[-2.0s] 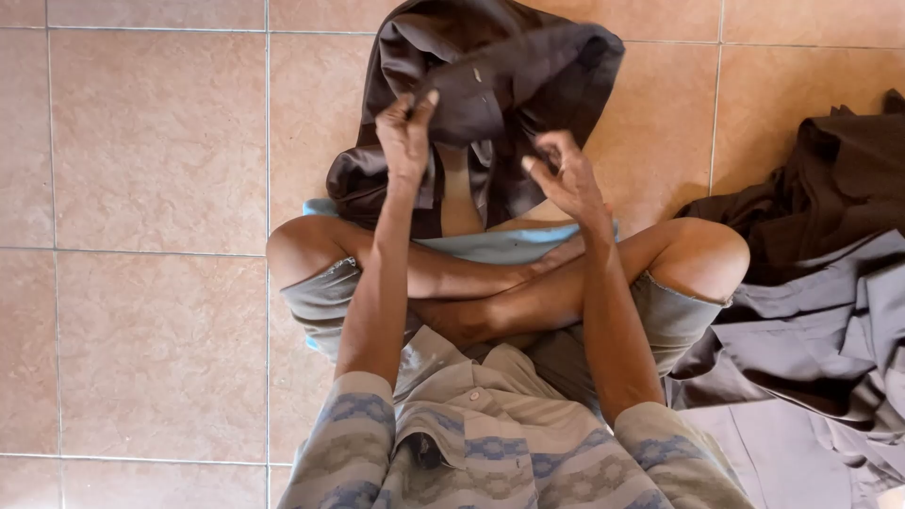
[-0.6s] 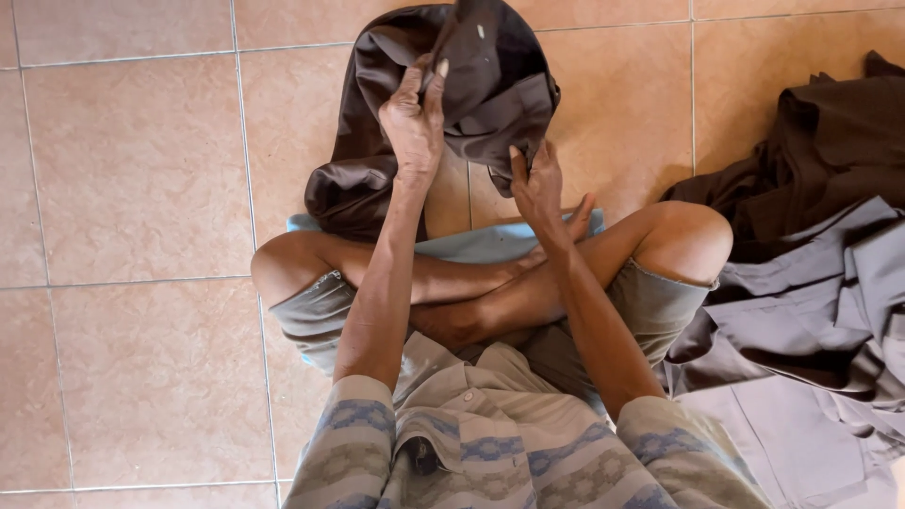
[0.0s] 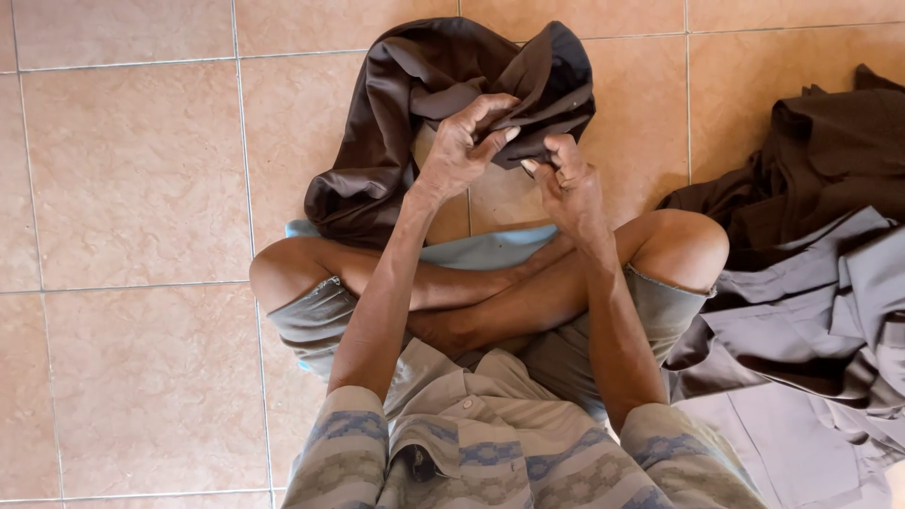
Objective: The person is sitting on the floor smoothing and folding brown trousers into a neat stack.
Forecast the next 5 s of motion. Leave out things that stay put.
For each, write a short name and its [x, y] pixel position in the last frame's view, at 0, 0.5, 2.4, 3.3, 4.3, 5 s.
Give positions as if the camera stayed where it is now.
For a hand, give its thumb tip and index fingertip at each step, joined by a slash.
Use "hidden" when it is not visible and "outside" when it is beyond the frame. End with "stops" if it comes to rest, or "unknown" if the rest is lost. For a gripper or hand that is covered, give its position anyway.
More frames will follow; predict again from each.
brown trousers: [445, 96] [430, 107] [431, 132] [433, 116] [396, 105] [370, 86]
left hand: [517, 130]/[519, 103] [513, 167]/[514, 147] [218, 184]/[211, 200] [220, 195]/[210, 212] [339, 94]/[351, 75] [226, 106]/[226, 75]
right hand: [534, 164]/[543, 154] [522, 145]/[520, 117] [604, 184]/[609, 174] [576, 127]/[576, 119] [517, 159]/[527, 147] [623, 75]/[613, 30]

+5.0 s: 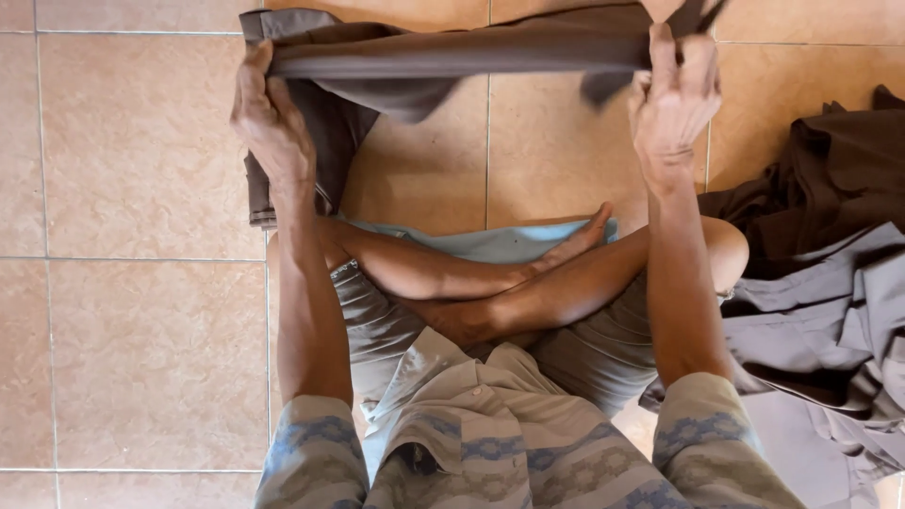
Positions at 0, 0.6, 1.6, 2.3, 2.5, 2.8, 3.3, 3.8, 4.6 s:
brown trousers: [410, 71] [456, 117] [389, 117] [396, 126] [393, 127] [382, 125] [371, 127] [402, 128] [367, 126]
left hand: [265, 80]/[268, 49] [422, 182]/[417, 157] [376, 151]/[365, 130] [388, 168]/[349, 137] [392, 174]/[347, 136] [391, 177]/[348, 138] [390, 178]/[352, 137] [396, 181]/[369, 138] [397, 181]/[369, 141]
right hand: [660, 78]/[656, 31] [569, 164]/[565, 157] [569, 142]/[587, 141] [608, 139]/[615, 144] [605, 139]/[613, 142] [581, 118]/[587, 114] [565, 137]/[576, 135] [583, 138]/[610, 128] [505, 139]/[500, 115]

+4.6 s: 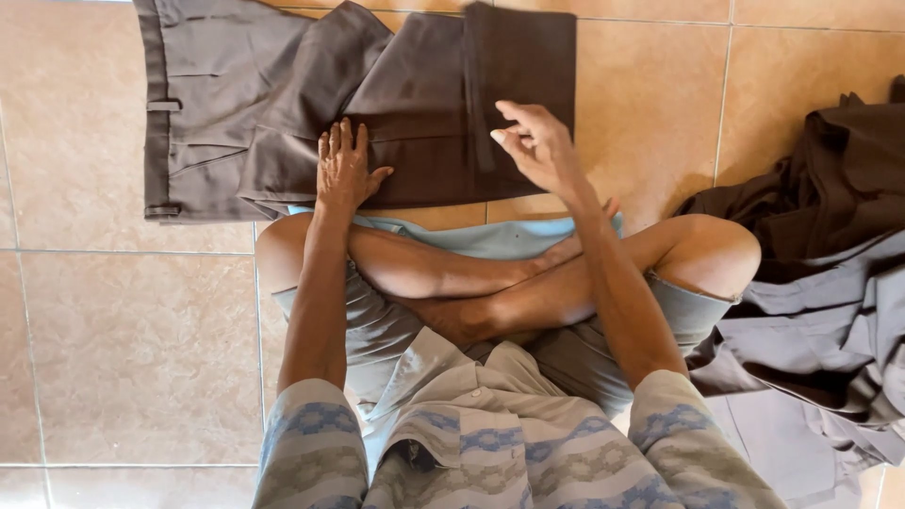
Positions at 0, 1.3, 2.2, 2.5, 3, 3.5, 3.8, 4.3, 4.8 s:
brown trousers: [361, 110] [401, 109] [375, 109] [376, 112] [375, 112] [375, 113] [377, 111] [316, 123] [394, 100]
left hand: [392, 170]/[362, 126] [384, 150]/[376, 132] [432, 156]/[425, 154] [427, 157]/[421, 155] [415, 154]/[409, 153] [419, 164]/[414, 144] [427, 154]/[422, 138] [347, 127]/[361, 140] [465, 134]/[452, 132]
right hand: [510, 128]/[506, 102] [537, 135]/[545, 126] [586, 114]/[607, 118] [589, 122]/[605, 123] [583, 125]/[599, 124] [594, 124]/[605, 124] [586, 94]/[597, 95] [466, 124]/[479, 123] [549, 124]/[561, 122]

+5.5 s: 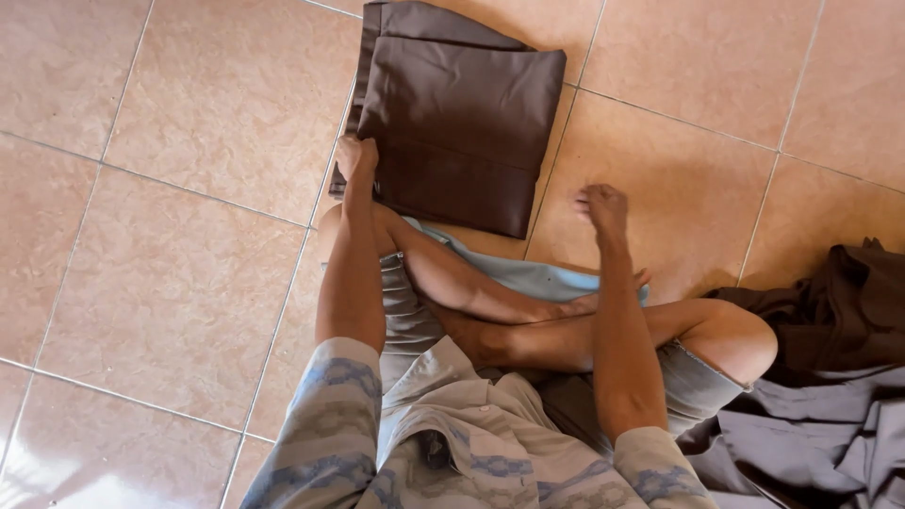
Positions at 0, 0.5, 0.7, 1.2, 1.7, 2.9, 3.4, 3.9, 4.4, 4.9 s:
brown trousers: [452, 124] [479, 125] [518, 131] [510, 130] [513, 130] [507, 128] [539, 129] [530, 108] [526, 135] [532, 137]
left hand: [377, 135]/[366, 132] [413, 141]/[399, 139] [440, 152]/[431, 150] [413, 154]/[407, 153] [459, 175]/[443, 136] [432, 171]/[404, 161] [502, 200]/[495, 170] [535, 250]/[522, 211] [493, 252]/[494, 232] [435, 152]/[416, 141]
right hand: [585, 185]/[581, 188] [566, 168]/[574, 170] [602, 178]/[606, 185] [583, 181]/[603, 184] [532, 163]/[552, 134] [541, 173]/[547, 147] [488, 150]/[503, 149] [571, 50]/[578, 11] [592, 190]/[619, 192] [597, 210]/[609, 205]

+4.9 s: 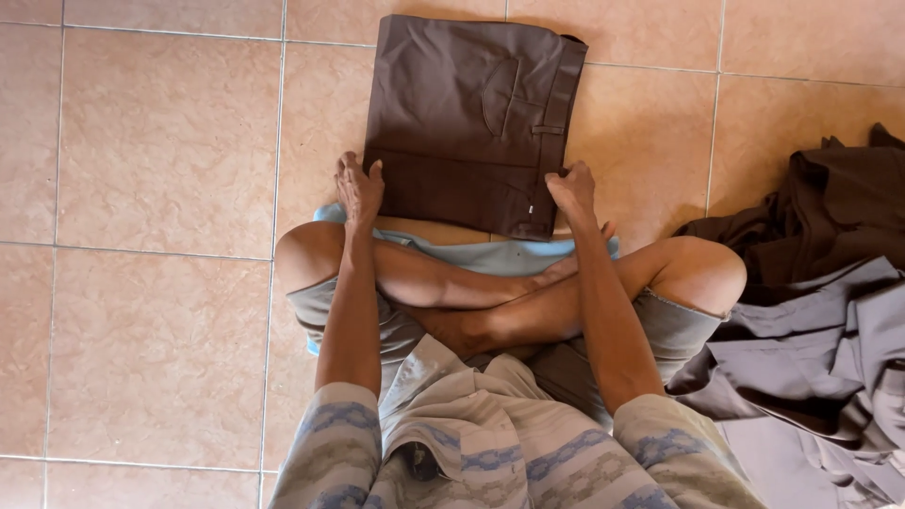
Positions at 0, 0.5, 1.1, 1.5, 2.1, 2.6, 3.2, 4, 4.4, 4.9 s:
left hand: [380, 162]/[358, 156] [420, 154]/[383, 124] [410, 150]/[366, 116] [404, 183]/[366, 188] [401, 191]/[362, 193] [391, 175]/[381, 177] [453, 192]/[420, 143] [449, 192]/[415, 141] [397, 154]/[380, 146] [410, 153]/[369, 134]
right hand: [553, 181]/[565, 173] [538, 167]/[567, 137] [536, 178]/[556, 151] [537, 181]/[558, 152] [563, 161]/[590, 156] [580, 170]/[586, 176] [517, 172]/[550, 137] [523, 169]/[545, 139] [560, 156]/[582, 154] [556, 146]/[588, 155]

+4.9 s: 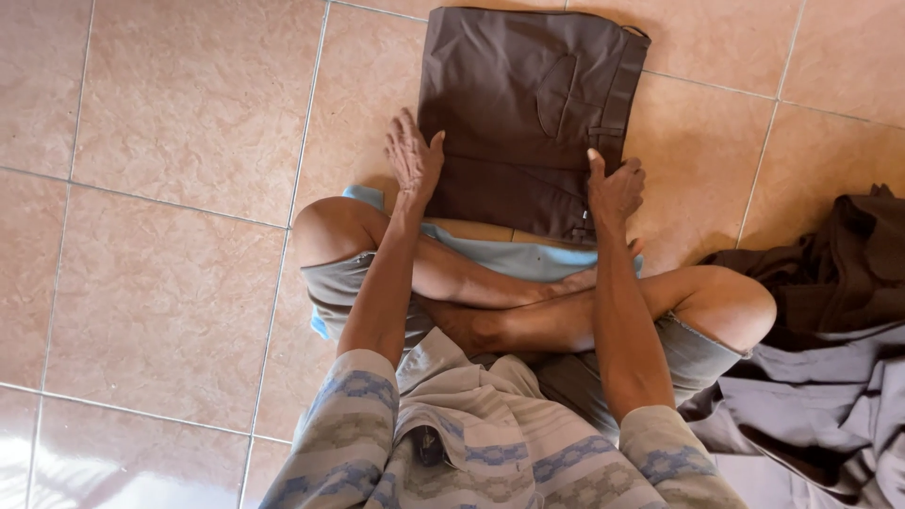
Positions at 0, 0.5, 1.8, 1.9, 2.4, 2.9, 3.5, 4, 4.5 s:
brown trousers: [526, 122] [524, 118] [522, 123] [522, 122] [508, 113] [395, 89] [83, 222] [80, 332] [155, 312]
left hand: [442, 135]/[404, 109] [447, 140]/[410, 134] [446, 138]/[424, 136] [445, 137]/[424, 129] [418, 111]/[400, 92] [288, 112]/[268, 123] [2, 313]/[4, 316] [91, 416]/[97, 411] [180, 389]/[182, 403]
right hand: [594, 150]/[625, 164] [590, 148]/[623, 163] [592, 151]/[617, 162] [591, 151]/[615, 159] [595, 119]/[602, 114] [492, 51]/[505, 58] [147, 117]/[165, 114] [120, 249]/[105, 220] [253, 260]/[214, 234]

